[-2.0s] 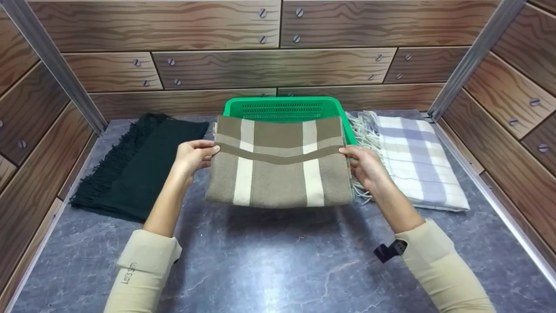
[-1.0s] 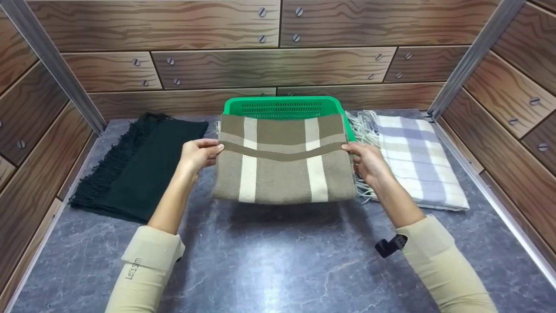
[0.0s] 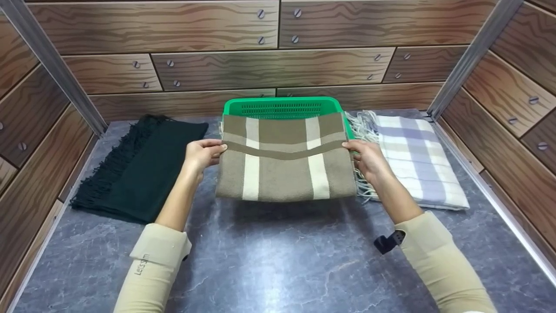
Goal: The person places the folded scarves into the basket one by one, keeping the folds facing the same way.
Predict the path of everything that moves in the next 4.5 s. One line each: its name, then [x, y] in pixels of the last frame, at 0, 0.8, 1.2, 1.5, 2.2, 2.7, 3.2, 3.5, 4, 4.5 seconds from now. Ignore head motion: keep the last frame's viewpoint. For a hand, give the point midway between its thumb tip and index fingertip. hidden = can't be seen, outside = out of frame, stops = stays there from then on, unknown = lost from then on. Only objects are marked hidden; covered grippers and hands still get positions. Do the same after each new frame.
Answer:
brown striped folded scarf: [285, 157] [285, 156] [285, 153] [285, 151] [287, 145] [287, 142] [287, 141] [288, 139] [289, 137] [290, 134]
left hand: [234, 149] [235, 148] [235, 145] [235, 142] [238, 137] [239, 134] [238, 133] [239, 131] [240, 129] [242, 126]
right hand: [349, 149] [348, 146] [348, 144] [348, 142] [349, 138] [349, 135] [348, 132] [349, 131] [349, 129] [349, 126]

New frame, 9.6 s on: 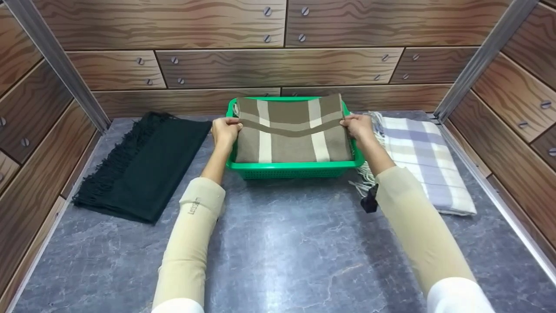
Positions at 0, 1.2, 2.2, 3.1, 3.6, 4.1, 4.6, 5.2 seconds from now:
right hand: [347, 126] [346, 129] [343, 129] [341, 132] [340, 133] stops

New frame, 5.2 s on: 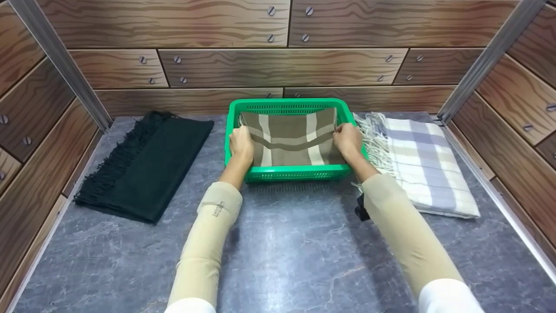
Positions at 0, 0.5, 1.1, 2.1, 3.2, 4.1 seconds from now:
left hand: [255, 139] [255, 139] [256, 139] [258, 140] [249, 138] [214, 163]
right hand: [341, 137] [342, 138] [345, 141] [345, 142] [332, 142] [284, 164]

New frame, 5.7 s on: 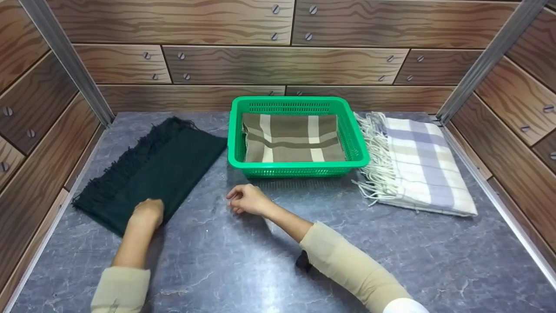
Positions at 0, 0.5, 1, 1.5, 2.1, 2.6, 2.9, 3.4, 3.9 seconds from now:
dark green fringed scarf: hidden hidden [153, 182] [157, 181] [159, 181] [158, 187] [156, 191] [151, 196] [150, 202]
right hand: [238, 204] [233, 196] [211, 198] [184, 223] [184, 229] [193, 212] [203, 206] [188, 223] [223, 191]

